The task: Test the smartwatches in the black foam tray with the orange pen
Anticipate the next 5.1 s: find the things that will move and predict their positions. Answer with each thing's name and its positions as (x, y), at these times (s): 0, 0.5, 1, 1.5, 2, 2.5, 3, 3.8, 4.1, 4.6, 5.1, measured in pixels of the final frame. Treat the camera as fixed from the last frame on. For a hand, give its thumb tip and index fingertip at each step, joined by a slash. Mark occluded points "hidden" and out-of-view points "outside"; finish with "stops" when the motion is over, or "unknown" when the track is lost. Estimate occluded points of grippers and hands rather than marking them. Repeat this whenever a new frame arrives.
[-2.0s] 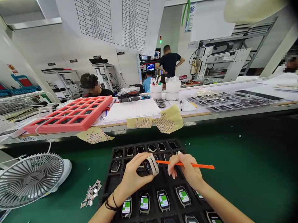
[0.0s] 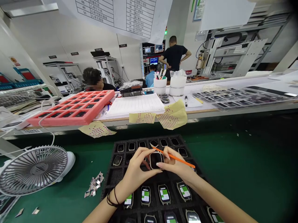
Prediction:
orange pen: (174, 157) (173, 164) (136, 174) (193, 164) (195, 165) (193, 158) (174, 148) (174, 151) (175, 151) (176, 148) (174, 151)
silver smartwatch: (149, 160) (134, 162) (116, 178) (116, 176) stops
silver smartwatch: (156, 160) (156, 164) (129, 176) (131, 177) (131, 177) (131, 177) (131, 177) hidden hidden hidden hidden
silver smartwatch: (129, 199) (129, 199) (129, 199) (115, 198) (113, 200) (128, 173) (151, 154) (149, 156) (150, 156) (149, 155) (147, 152)
silver smartwatch: hidden hidden (188, 171) (188, 171) (189, 171) (179, 161) (163, 150) (161, 154) (162, 154) (166, 152) (163, 153)
left hand: (161, 170)/(158, 152) (138, 168)/(134, 153) (117, 184)/(120, 175) (110, 198)/(117, 192) (113, 211)/(117, 190) (128, 180)/(131, 163) (151, 151)/(154, 147) (151, 152)/(153, 147) (149, 151)/(152, 148) (152, 162)/(152, 146) (151, 155)/(149, 145)
right hand: (158, 164)/(170, 159) (157, 164)/(171, 165) (125, 176)/(132, 174) (189, 160)/(189, 165) (187, 160)/(183, 164) (180, 153)/(175, 153) (163, 151)/(159, 145) (163, 152)/(158, 148) (163, 152)/(159, 148) (166, 147)/(161, 146) (164, 156)/(159, 147)

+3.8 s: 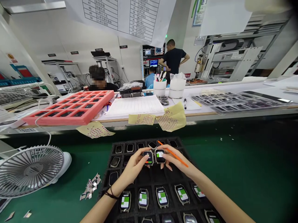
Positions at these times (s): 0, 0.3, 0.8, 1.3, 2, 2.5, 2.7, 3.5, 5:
left hand: (150, 155)/(152, 150) (148, 153)/(151, 150) (151, 164)/(151, 148) (150, 158)/(148, 147) (148, 153)/(150, 149) (149, 155)/(150, 148) (151, 159)/(151, 148) (150, 155)/(151, 156) (153, 160)/(152, 152)

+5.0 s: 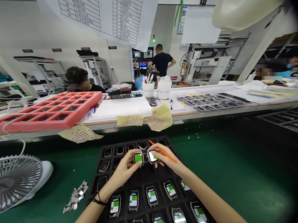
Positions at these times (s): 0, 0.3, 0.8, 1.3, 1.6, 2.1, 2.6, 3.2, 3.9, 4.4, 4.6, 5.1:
orange pen: (163, 152) (161, 153) (163, 150) (164, 151) (161, 154) (163, 152) (163, 151) (159, 160) (161, 167) (161, 168) (162, 162) (178, 170)
silver smartwatch: (138, 159) (136, 159) (137, 156) (137, 157) (136, 157) (136, 157) (137, 157) (144, 165) (145, 176) (146, 178) (144, 175) (141, 169)
silver smartwatch: (153, 156) (150, 156) (152, 154) (154, 155) (151, 157) (153, 155) (153, 154) (149, 161) (150, 174) (151, 175) (149, 173) (146, 167)
left hand: (142, 161)/(141, 152) (138, 154)/(140, 153) (138, 156)/(138, 149) (140, 159)/(139, 151) (140, 158)/(139, 151) (139, 157)/(139, 151) (139, 157)/(140, 150) (144, 170)/(146, 157) (142, 179)/(150, 164) (143, 180)/(151, 165) (142, 176)/(148, 162) (139, 175)/(144, 159)
right hand: (151, 152)/(149, 151) (149, 163)/(147, 152) (152, 150)/(149, 150) (151, 152)/(151, 150) (149, 163)/(148, 153) (150, 160)/(151, 152) (151, 153)/(150, 150) (147, 159)/(143, 153) (150, 176)/(140, 160) (149, 183)/(140, 159) (152, 160)/(143, 151) (173, 159)/(158, 177)

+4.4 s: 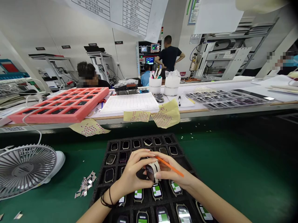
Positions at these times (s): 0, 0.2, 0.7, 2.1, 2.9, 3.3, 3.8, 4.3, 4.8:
orange pen: (168, 164) (168, 159) (185, 167) (183, 170) (161, 158) (160, 160) (156, 160) (149, 165) (146, 167)
silver smartwatch: (152, 173) (150, 170) (146, 164) (147, 165) (144, 161) (145, 163) (137, 163) (124, 161) (90, 162)
silver smartwatch: (157, 170) (155, 168) (151, 162) (152, 163) (150, 158) (150, 160) (144, 163) (139, 169) (135, 173)
left hand: (148, 174)/(157, 161) (147, 171)/(154, 158) (145, 170)/(150, 154) (144, 169)/(150, 153) (145, 167)/(148, 159) (145, 167)/(148, 161) (140, 170)/(142, 157) (122, 167)/(125, 154) (89, 163)/(89, 161)
right hand: (155, 178)/(146, 154) (158, 156)/(150, 147) (180, 156)/(165, 172) (174, 159)/(162, 176) (147, 164)/(158, 161) (146, 162)/(156, 162) (142, 162)/(152, 162) (134, 170)/(146, 166) (131, 174)/(143, 169)

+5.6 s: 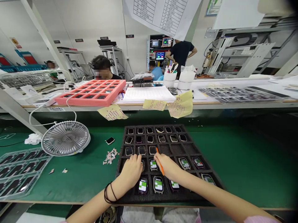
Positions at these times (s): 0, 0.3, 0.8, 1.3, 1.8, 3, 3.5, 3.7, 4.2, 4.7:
orange pen: (160, 161) (160, 160) (164, 149) (178, 133) (178, 131) (196, 126) (200, 127) (186, 129) (180, 132) (181, 132)
silver smartwatch: (141, 165) (143, 164) (143, 164) (163, 134) (159, 134) (158, 131) (152, 132) (159, 130) (159, 132) (160, 133)
silver smartwatch: (153, 164) (153, 164) (158, 155) (170, 136) (168, 134) (188, 130) (193, 131) (176, 130) (171, 133) (171, 134)
left hand: (140, 164)/(141, 162) (142, 165)/(143, 168) (144, 174)/(147, 162) (166, 137)/(165, 129) (163, 129)/(162, 130) (159, 138)/(160, 122) (155, 138)/(156, 123) (163, 135)/(162, 124) (163, 135)/(162, 126) (160, 128)/(163, 128)
right hand: (155, 158)/(156, 163) (153, 157)/(150, 159) (157, 146)/(153, 150) (170, 137)/(165, 132) (171, 132)/(166, 130) (196, 137)/(185, 122) (197, 136)/(185, 123) (178, 134)/(173, 125) (171, 135)/(168, 128) (172, 132)/(168, 129)

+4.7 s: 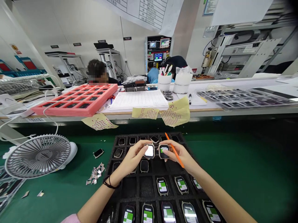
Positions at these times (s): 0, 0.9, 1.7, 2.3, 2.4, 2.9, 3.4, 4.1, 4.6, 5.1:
left hand: (149, 146)/(153, 144) (151, 148)/(153, 144) (154, 156)/(153, 146) (151, 148)/(153, 147) (153, 151)/(153, 147) (152, 149)/(155, 144) stops

